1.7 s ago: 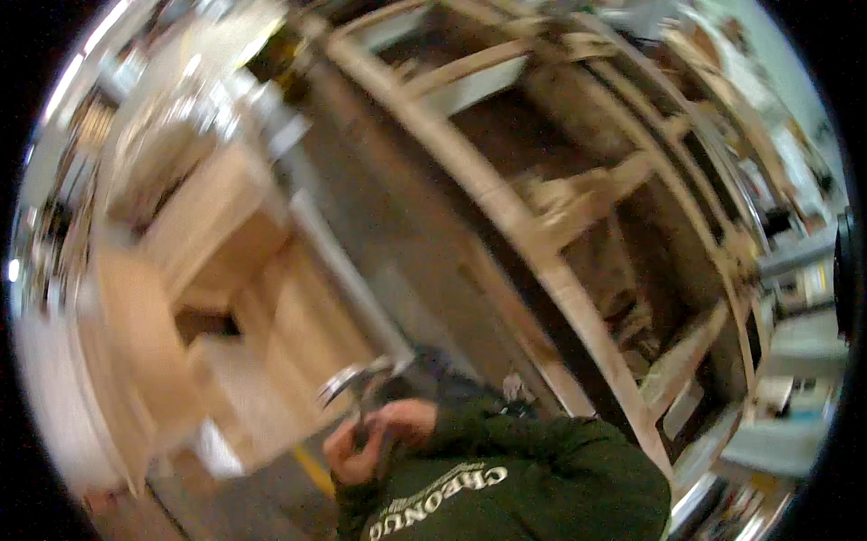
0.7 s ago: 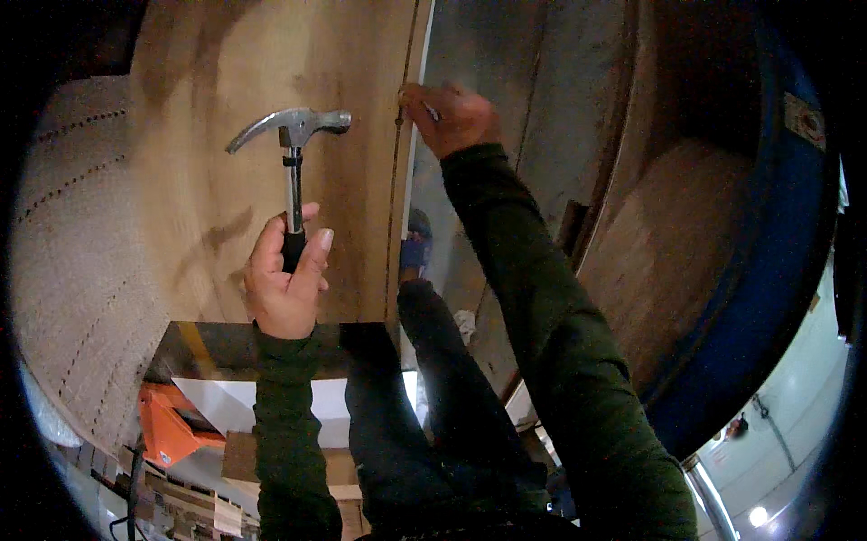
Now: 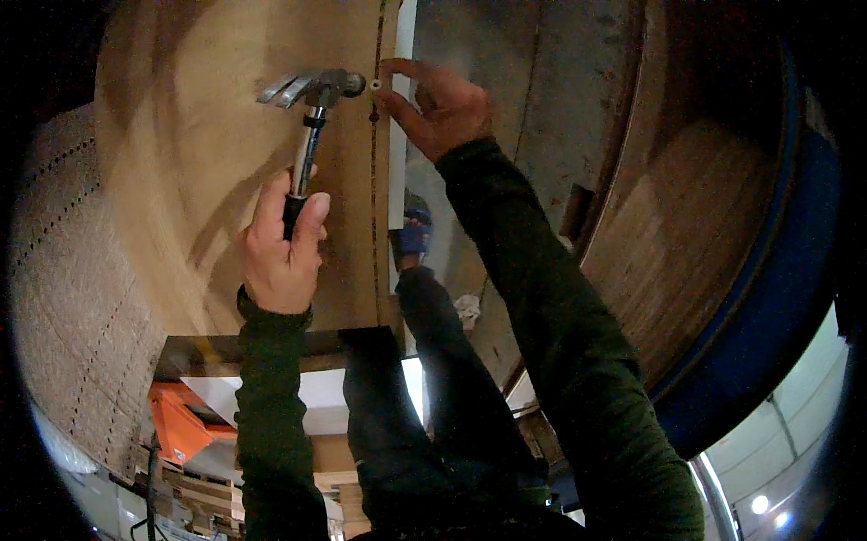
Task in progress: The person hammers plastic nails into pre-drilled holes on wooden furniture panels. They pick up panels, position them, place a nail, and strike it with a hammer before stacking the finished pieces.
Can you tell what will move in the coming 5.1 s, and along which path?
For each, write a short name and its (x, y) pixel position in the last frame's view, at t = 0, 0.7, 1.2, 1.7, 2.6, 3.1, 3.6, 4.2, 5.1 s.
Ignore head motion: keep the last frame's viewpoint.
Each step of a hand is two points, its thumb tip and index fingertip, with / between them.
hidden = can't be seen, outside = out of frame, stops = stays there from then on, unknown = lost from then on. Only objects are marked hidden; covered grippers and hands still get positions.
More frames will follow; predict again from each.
steel claw hammer: (310, 135) (339, 122) (332, 126) (318, 121) (334, 154) (340, 152) (337, 154) (195, 308) outside
grooved wooden panel: (251, 142) (251, 142) (251, 142) (251, 142) (251, 142) (251, 142) (251, 142) (340, 157) hidden
small white plastic nail: hidden hidden (426, 194) (405, 165) (384, 106) hidden hidden hidden hidden
left hand: (313, 194)/(311, 172) (325, 179)/(310, 157) (315, 175)/(294, 151) (310, 165)/(294, 152) (327, 208)/(309, 186) (321, 207)/(307, 188) (332, 210)/(315, 191) (214, 326)/(213, 331) outside
right hand: (390, 96)/(397, 72) (426, 203)/(425, 194) (443, 198)/(425, 177) (417, 166)/(402, 155) (421, 145)/(421, 131) (416, 210)/(405, 197) (369, 206)/(395, 184) (488, 241)/(487, 246) (602, 382)/(588, 350)

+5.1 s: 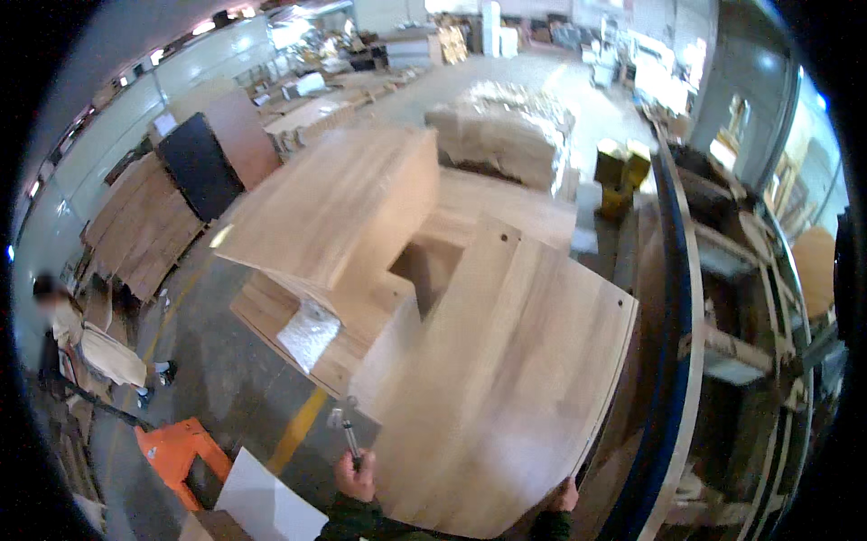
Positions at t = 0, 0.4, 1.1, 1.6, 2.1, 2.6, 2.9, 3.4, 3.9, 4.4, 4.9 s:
steel claw hammer: (348, 433) (228, 259) (282, 233) (392, 402) (492, 420) (532, 428) (504, 417) (491, 409) (494, 392) (508, 392) (501, 394)
grooved wooden panel: (501, 379) (373, 265) (348, 190) (348, 190) (348, 190) (348, 190) (348, 190) (348, 190) hidden hidden hidden
small white plastic nail: hidden hidden hidden (479, 408) (572, 396) (562, 389) (556, 385) (530, 398) (532, 377) (539, 377) (539, 377)
left hand: (379, 450)/(373, 452) (246, 276)/(248, 286) (279, 256)/(276, 250) (388, 421)/(388, 425) (503, 442)/(506, 429) (523, 430)/(525, 417) (516, 423)/(513, 416) (500, 427)/(496, 418) (496, 408)/(495, 403) (504, 401)/(502, 403) (500, 401)/(496, 401)
right hand: (571, 480)/(568, 479) (488, 309)/(486, 305) (452, 361)/(448, 360) (484, 428)/(477, 422) (548, 424)/(529, 432) (533, 426)/(517, 430) (536, 419)/(522, 422) (518, 422)/(516, 424) (526, 393)/(529, 391) (529, 393)/(532, 388) (528, 434)/(524, 434)

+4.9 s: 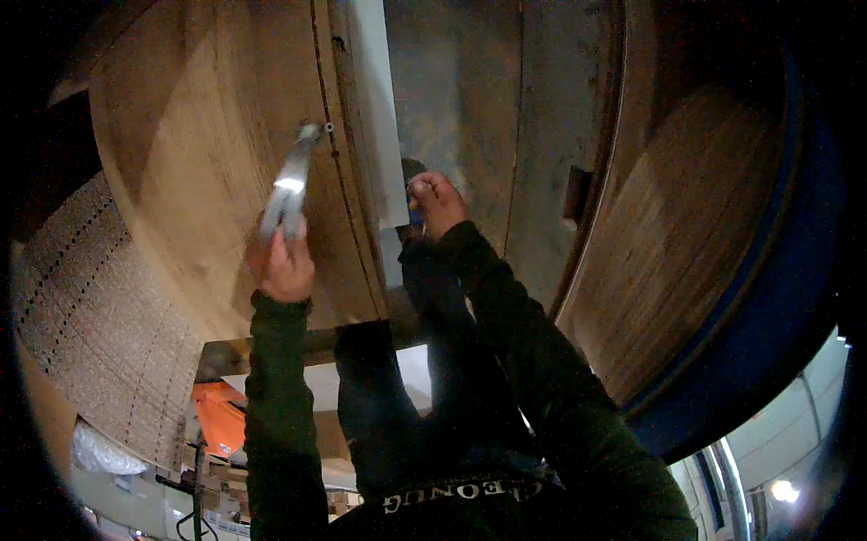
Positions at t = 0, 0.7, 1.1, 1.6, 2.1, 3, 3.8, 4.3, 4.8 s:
steel claw hammer: (289, 192) (312, 168) (279, 175) (287, 176) (292, 175) (314, 194) (278, 228) (194, 261) (253, 322)
grooved wooden panel: (224, 169) (224, 169) (224, 169) (224, 169) (224, 169) (224, 169) (224, 169) (245, 159) (348, 165)
small white plastic nail: hidden (397, 184) (384, 166) (356, 157) (352, 154) hidden (315, 163) hidden hidden
left hand: (298, 220)/(293, 211) (310, 202)/(299, 199) (289, 206)/(280, 208) (295, 205)/(288, 213) (299, 206)/(289, 210) (309, 237)/(301, 229) (292, 253)/(287, 238) (219, 276)/(230, 279) (275, 317)/(278, 322)
right hand: (420, 185)/(413, 185) (400, 180)/(389, 173) (385, 171)/(384, 157) (355, 166)/(358, 147) (362, 160)/(366, 144) (362, 185)/(376, 150) (337, 195)/(351, 160) (365, 197)/(376, 189) (506, 212)/(504, 213)

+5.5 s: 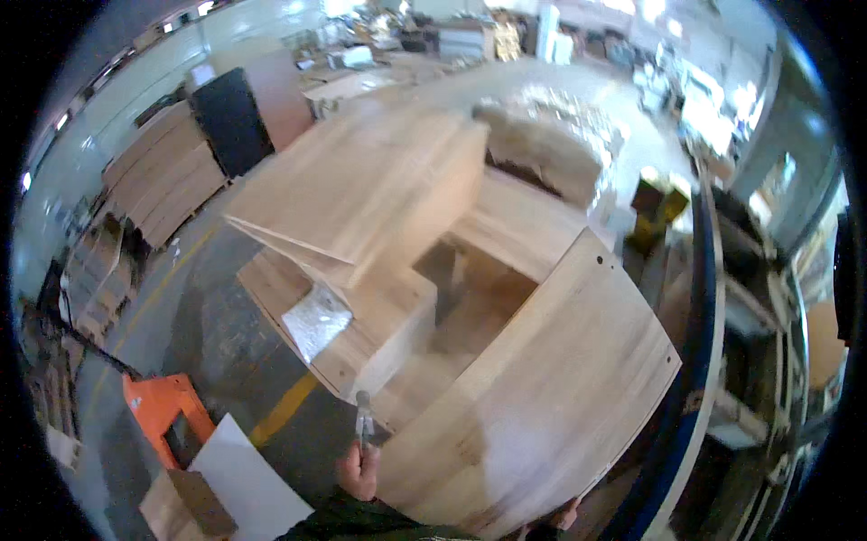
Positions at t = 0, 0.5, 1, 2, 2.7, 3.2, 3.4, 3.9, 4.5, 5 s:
steel claw hammer: (363, 425) (232, 213) (296, 182) (276, 176) hidden hidden hidden (250, 498) outside outside
grooved wooden panel: (535, 406) (346, 238) (353, 178) (328, 170) (295, 235) (235, 314) (211, 388) (191, 495) (184, 512) (184, 513)
left hand: (371, 449)/(365, 448) (244, 235)/(245, 239) (291, 200)/(288, 195) (274, 192)/(277, 181) (276, 230)/(291, 231) (256, 301)/(273, 301) (243, 339)/(258, 338) (237, 478)/(247, 490) outside outside
right hand: (573, 495)/(565, 487) (518, 289)/(515, 286) (442, 218)/(460, 226) (463, 228)/(469, 241) (364, 265)/(397, 286) (312, 384)/(338, 394) (271, 466)/(292, 470) (181, 476)/(189, 464) (180, 464)/(188, 452) (183, 467)/(182, 452)

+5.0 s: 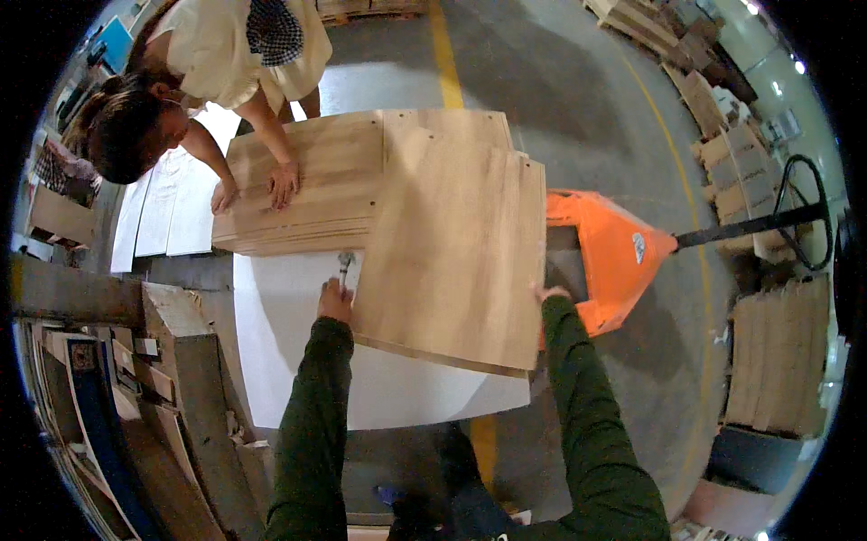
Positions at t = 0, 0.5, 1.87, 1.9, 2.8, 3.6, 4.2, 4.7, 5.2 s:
steel claw hammer: (344, 270) hidden outside outside outside outside hidden hidden hidden
left hand: (340, 298)/(334, 296) (369, 540)/(362, 538) outside outside outside outside unknown
right hand: (523, 285)/(545, 290) (452, 377)/(458, 357) outside outside outside outside unknown

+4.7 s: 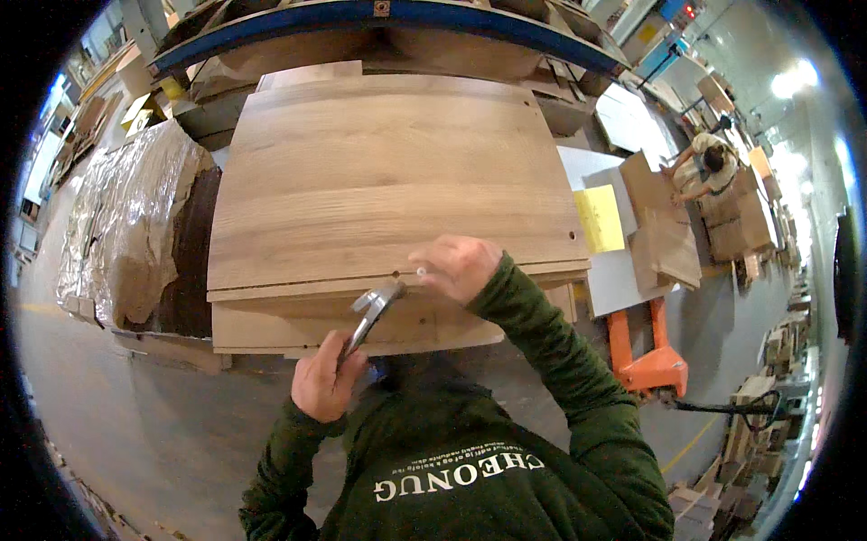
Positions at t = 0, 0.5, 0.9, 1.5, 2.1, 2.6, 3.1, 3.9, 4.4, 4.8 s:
steel claw hammer: (368, 318) (380, 292) (389, 291) (392, 284) (324, 282) (328, 313) (331, 310) (350, 298) (372, 291) (373, 292)
small white plastic nail: hidden hidden hidden (440, 345) (434, 308) (430, 295) (393, 275) (393, 274) hidden hidden
left hand: (359, 357)/(354, 344) (370, 328)/(368, 302) (374, 325)/(371, 297) (371, 324)/(372, 280) (329, 324)/(321, 296) (331, 354)/(329, 326) (331, 347)/(328, 319) (339, 342)/(332, 304) (349, 331)/(345, 291) (346, 333)/(341, 292)
right hand: (427, 276)/(422, 258) (492, 314)/(498, 295) (457, 338)/(448, 328) (447, 344)/(439, 343) (444, 311)/(431, 302) (438, 290)/(422, 287) (402, 274)/(399, 267) (435, 291)/(453, 212) stops

